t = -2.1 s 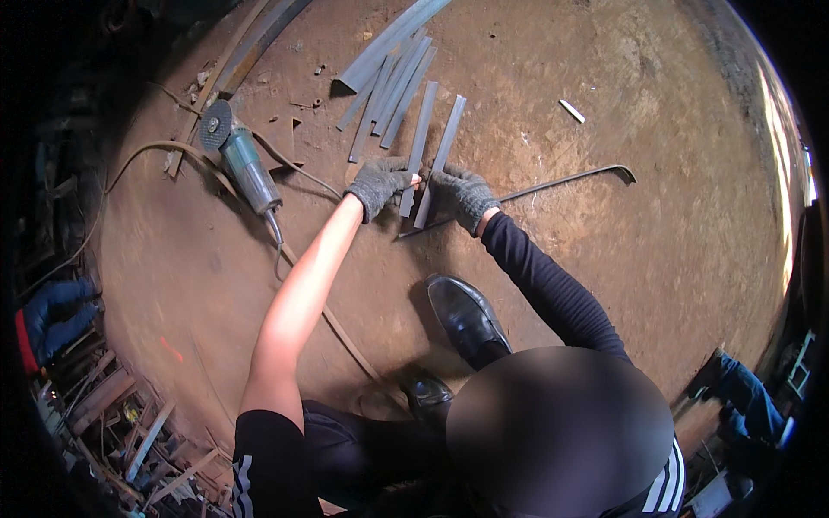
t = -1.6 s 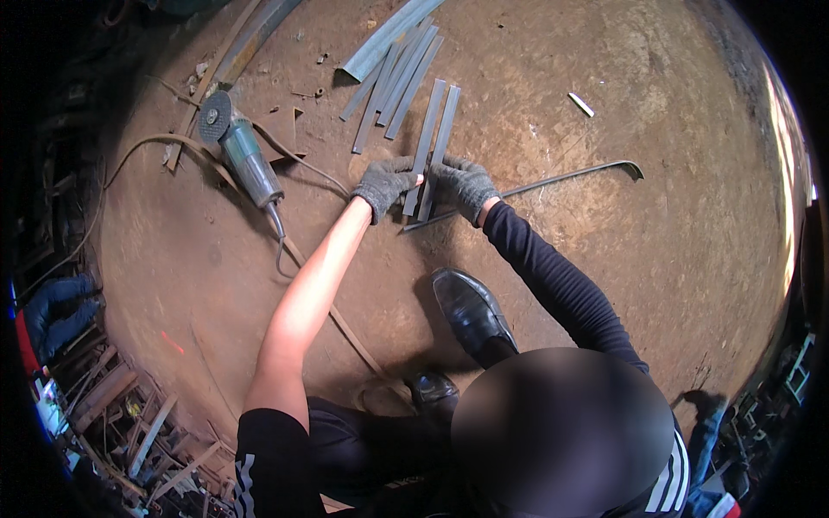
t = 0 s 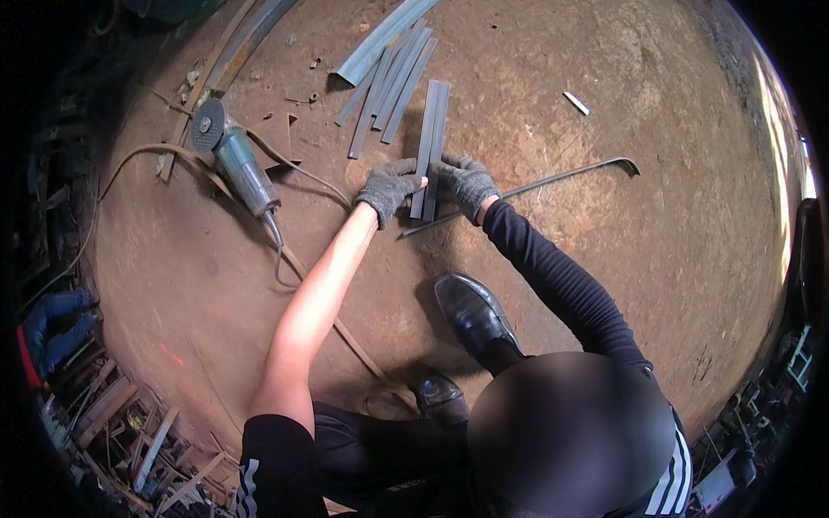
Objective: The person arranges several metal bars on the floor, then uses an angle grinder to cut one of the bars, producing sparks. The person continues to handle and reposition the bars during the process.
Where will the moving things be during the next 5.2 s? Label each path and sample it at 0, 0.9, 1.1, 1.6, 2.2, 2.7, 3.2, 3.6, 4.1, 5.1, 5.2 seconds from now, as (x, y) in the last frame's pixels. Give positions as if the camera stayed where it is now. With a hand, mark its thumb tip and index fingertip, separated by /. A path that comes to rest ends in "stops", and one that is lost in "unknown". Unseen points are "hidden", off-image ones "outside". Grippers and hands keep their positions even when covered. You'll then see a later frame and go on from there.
flat gray metal bar: (437, 152) (454, 138) (458, 142) (466, 145) (457, 139) (437, 143) (439, 145) (478, 139) (506, 124) (506, 113) (506, 113)
flat gray metal bar: (425, 148) (442, 135) (447, 140) (454, 144) (384, 84) (360, 102) (366, 98) (362, 101) (444, 123) stops
flat gray metal bar: (369, 104) (369, 104) (369, 104) (369, 104) (369, 104) (369, 104) (369, 104) (372, 99) (459, 122) stops
left hand: (425, 180)/(420, 163) (441, 169)/(441, 153) (445, 172)/(445, 155) (454, 175)/(455, 159) (374, 114)/(373, 117) (354, 124)/(351, 113) (359, 121)/(357, 114) (371, 126)/(355, 121) (443, 145)/(432, 139) stops
right hand: (433, 164)/(429, 157) (452, 151)/(446, 144) (457, 154)/(451, 146) (465, 158)/(460, 149) (454, 146)/(450, 141) (437, 153)/(434, 148) (441, 155)/(437, 152) (478, 146)/(478, 140) (504, 131)/(509, 122) (463, 148)/(471, 103) (463, 150)/(470, 101)

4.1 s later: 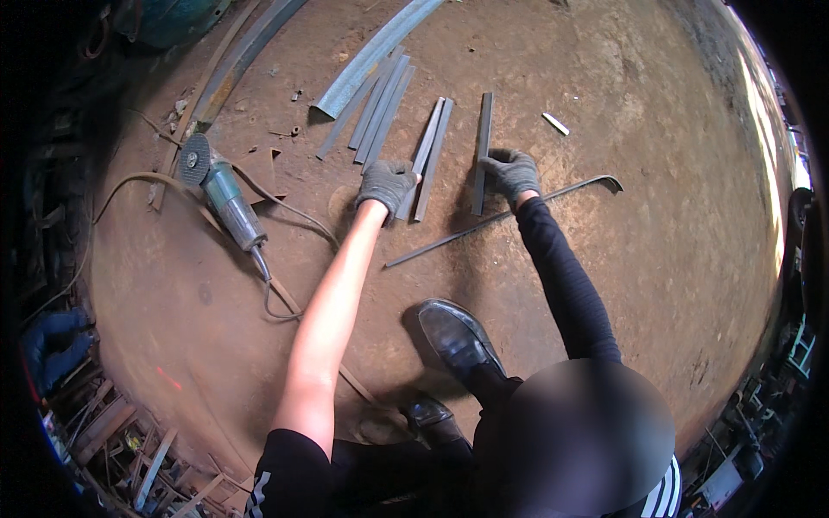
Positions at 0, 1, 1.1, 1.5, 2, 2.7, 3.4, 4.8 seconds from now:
flat gray metal bar: (387, 118) (387, 118) (387, 118) (387, 118) (387, 119) (397, 149) (412, 154) (413, 156)
left hand: (421, 179)/(410, 172) (418, 181)/(409, 165) (421, 182)/(411, 166) (417, 182)/(410, 167) (393, 157)/(384, 148) (388, 166)/(385, 171) (394, 169)/(385, 165) (405, 179)/(396, 177)
right hand: (481, 160)/(486, 151) (441, 181)/(447, 135) (441, 183)/(446, 133) (440, 181)/(446, 133) (435, 183)/(445, 135) stops

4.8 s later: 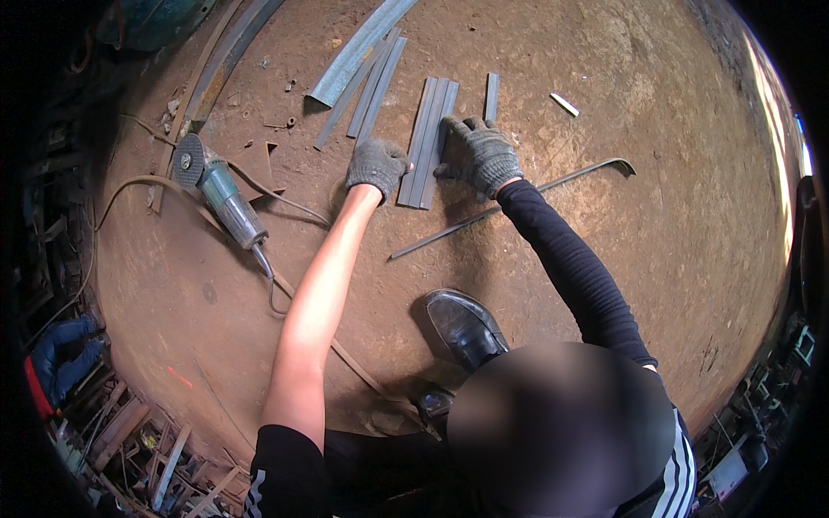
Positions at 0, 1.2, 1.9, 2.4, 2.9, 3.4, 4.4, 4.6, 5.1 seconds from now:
flat gray metal bar: (490, 123) (442, 149) (443, 142) (455, 146) (467, 146) stops
flat gray metal bar: (381, 89) (381, 89) (381, 89) (383, 85) (372, 79) (398, 143) (403, 139) stops
left hand: (409, 165)/(400, 163) (408, 169)/(398, 150) (378, 126)/(365, 120) (375, 114)/(369, 112) (361, 103)/(355, 104) (385, 170)/(379, 177) (398, 166)/(388, 160) stops
right hand: (441, 172)/(453, 116) (436, 148)/(453, 148) (440, 135)/(449, 143) (456, 138)/(466, 142) (469, 138)/(477, 137) stops

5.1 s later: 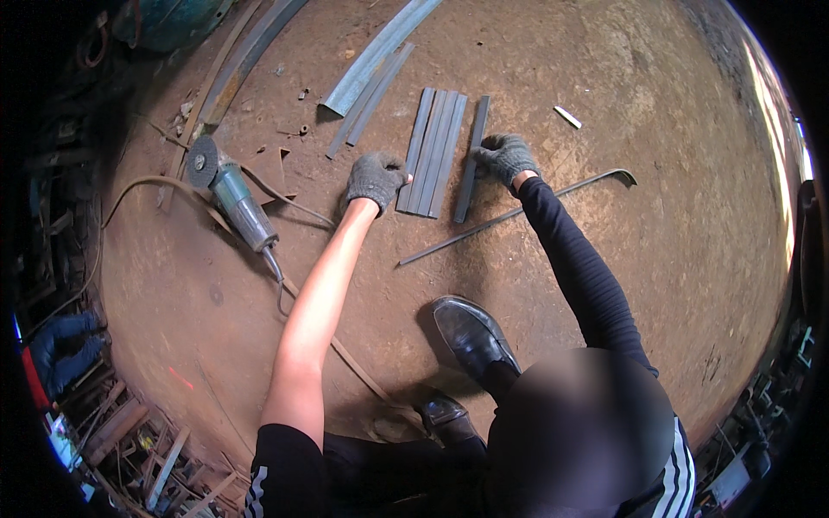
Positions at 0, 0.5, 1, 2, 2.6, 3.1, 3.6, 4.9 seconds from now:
flat gray metal bar: (473, 158) (460, 160) (458, 159) (461, 158) (462, 159) (462, 158) (460, 159) (520, 139)
flat gray metal bar: (380, 93) (380, 93) (375, 90) (398, 149) stops
left hand: (409, 179)/(399, 170) (380, 137)/(369, 136) (367, 115)/(364, 116) (383, 168)/(375, 170) (384, 165)/(375, 159) (393, 165)/(383, 163) (392, 166)/(384, 164) (353, 133)/(346, 130)
right hand: (472, 150)/(475, 151) (463, 150)/(465, 154) (464, 151)/(464, 157) (466, 150)/(465, 155) (465, 149)/(465, 153) (465, 150)/(465, 154) (465, 150)/(465, 153) (493, 124)/(499, 125)

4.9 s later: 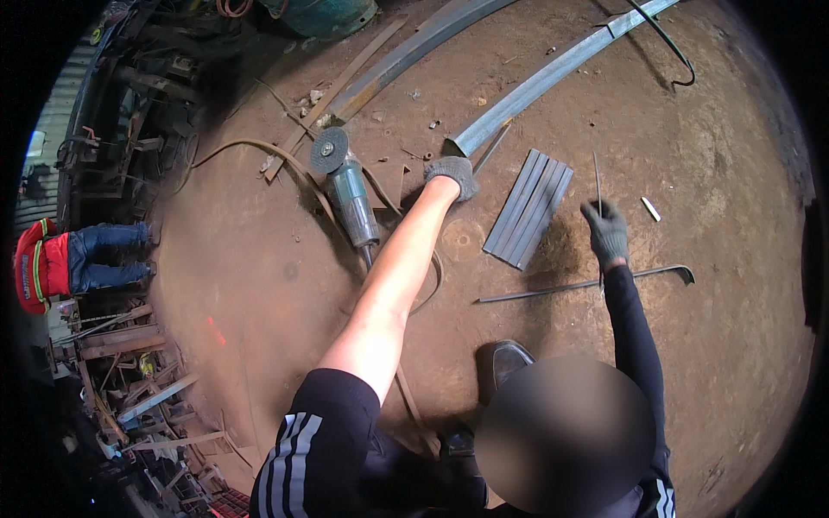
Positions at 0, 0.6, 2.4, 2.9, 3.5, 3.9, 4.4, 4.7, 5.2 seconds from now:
flat gray metal bar: (600, 220) (580, 192) (568, 212) (568, 209) (567, 208) (562, 214) (548, 232) (548, 227) (547, 224)
flat gray metal bar: (482, 161) (478, 198) (490, 202) stops
left hand: (462, 180)/(455, 174) (472, 216)/(464, 214) (481, 220)/(475, 217) (480, 219)/(472, 213) (482, 219)/(475, 209) stops
right hand: (581, 202)/(585, 204) (564, 179)/(567, 179) (556, 203)/(560, 198) (554, 200)/(560, 194) (555, 201)/(560, 196) (556, 204)/(559, 203) (551, 222)/(555, 221) (551, 217)/(557, 213) (552, 209)/(556, 208)

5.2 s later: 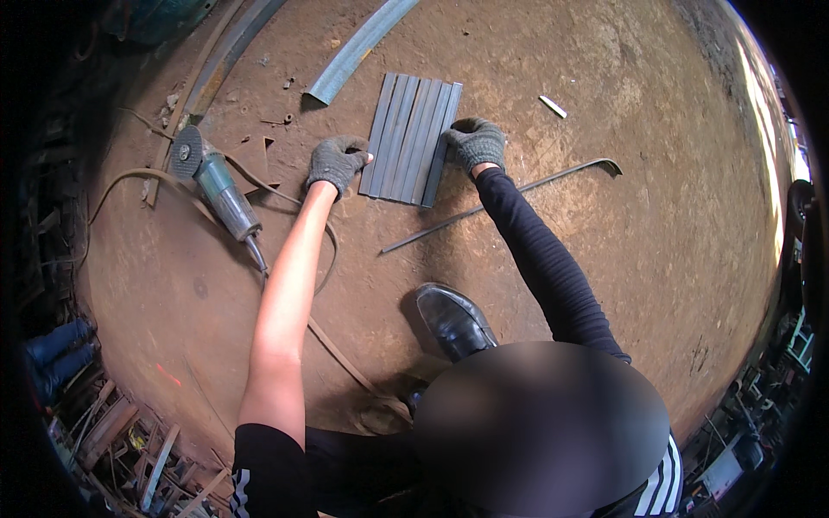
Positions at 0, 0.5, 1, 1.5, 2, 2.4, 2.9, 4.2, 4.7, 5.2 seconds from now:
left hand: (368, 156)/(363, 145) (391, 192)/(385, 174) (396, 211)/(385, 186) (457, 160)/(435, 120) (442, 182)/(421, 127) (380, 213)/(368, 162) (378, 203)/(371, 163) (370, 203)/(369, 161) (387, 204)/(388, 169) (377, 205)/(381, 159)
right hand: (449, 126)/(454, 125) (431, 117)/(440, 77) (436, 115)/(442, 73) (448, 112)/(449, 80) (448, 114)/(451, 77) (415, 83)/(410, 67) (410, 86)/(401, 69) (412, 84)/(403, 65) (424, 82)/(414, 71) (429, 82)/(415, 70)

